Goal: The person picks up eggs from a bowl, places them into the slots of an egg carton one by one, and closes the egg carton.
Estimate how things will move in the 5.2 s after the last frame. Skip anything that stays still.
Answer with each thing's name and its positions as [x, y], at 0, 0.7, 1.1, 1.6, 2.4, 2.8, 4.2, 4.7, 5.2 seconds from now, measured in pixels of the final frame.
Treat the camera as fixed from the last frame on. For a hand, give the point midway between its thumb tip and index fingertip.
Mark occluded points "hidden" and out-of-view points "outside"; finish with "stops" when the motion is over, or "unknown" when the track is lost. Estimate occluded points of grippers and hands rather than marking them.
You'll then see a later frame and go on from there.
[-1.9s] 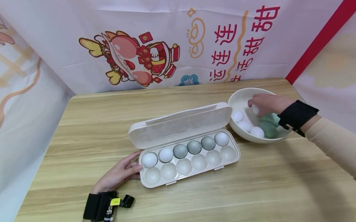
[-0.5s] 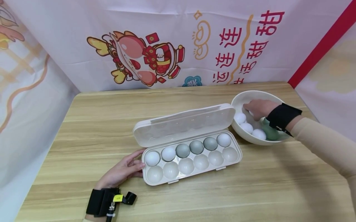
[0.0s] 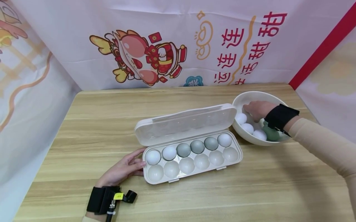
right hand: [249, 116] [247, 119] [248, 116] [253, 112] [251, 117] [249, 121] [231, 127] [219, 136] [207, 140]

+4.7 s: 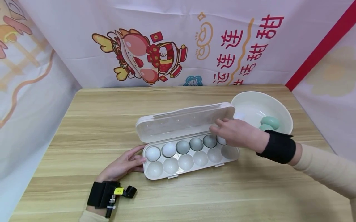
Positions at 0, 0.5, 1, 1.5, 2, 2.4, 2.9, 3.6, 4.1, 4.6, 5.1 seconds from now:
white egg: hidden hidden hidden hidden hidden [153, 165] [152, 168] [154, 168] [155, 168] [159, 159] [159, 159]
left hand: [145, 152] [145, 152] [145, 153] [145, 152] [145, 152] [145, 152] [144, 152] [145, 153] [146, 152] [147, 151] [146, 143]
right hand: [218, 134] [206, 138] [191, 144] [177, 157] [163, 167] [152, 169] [148, 173] [144, 173] [150, 173] [180, 168] [197, 166]

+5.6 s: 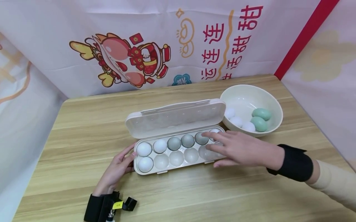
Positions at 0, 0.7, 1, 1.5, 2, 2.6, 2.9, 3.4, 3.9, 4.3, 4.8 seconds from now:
white egg: [230, 113] [230, 113] [230, 113] [230, 113] [230, 111] [229, 112] [230, 110] [234, 106] [239, 106] [236, 116] [219, 134]
right hand: [207, 156] [229, 129] [233, 120] [230, 110] [223, 114] [223, 115] [223, 112] [227, 108] [232, 108] [230, 118] [215, 136]

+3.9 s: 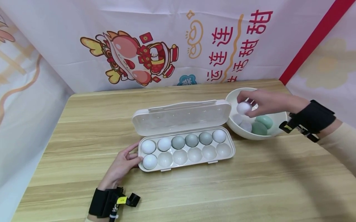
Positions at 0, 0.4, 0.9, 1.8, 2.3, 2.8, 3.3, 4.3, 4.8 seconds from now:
white egg: [244, 109] [241, 118] [224, 135] [193, 150] [175, 153] [168, 156] [166, 159] stops
right hand: [238, 110] [236, 120] [221, 137] [190, 152] [171, 154] [165, 158] [163, 162] [161, 158] [162, 157]

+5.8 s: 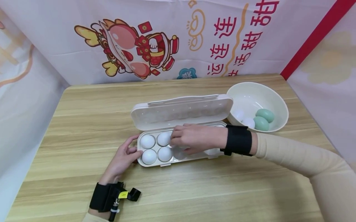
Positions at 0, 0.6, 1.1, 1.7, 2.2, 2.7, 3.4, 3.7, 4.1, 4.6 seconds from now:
right hand: [175, 148] [189, 143] [207, 138] [226, 130] [233, 116] [234, 109] [233, 113] [232, 115] [233, 117] [234, 118]

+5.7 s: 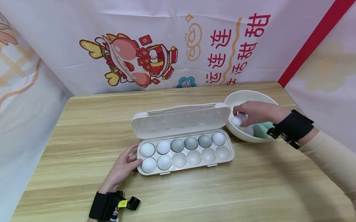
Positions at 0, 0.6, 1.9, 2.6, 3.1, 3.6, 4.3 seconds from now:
white egg: [239, 120] [238, 118] [227, 133] [219, 139] [213, 143] [211, 145] [208, 145]
right hand: [234, 123] [235, 122] [224, 136] [217, 142] [212, 146] [209, 148] [205, 147]

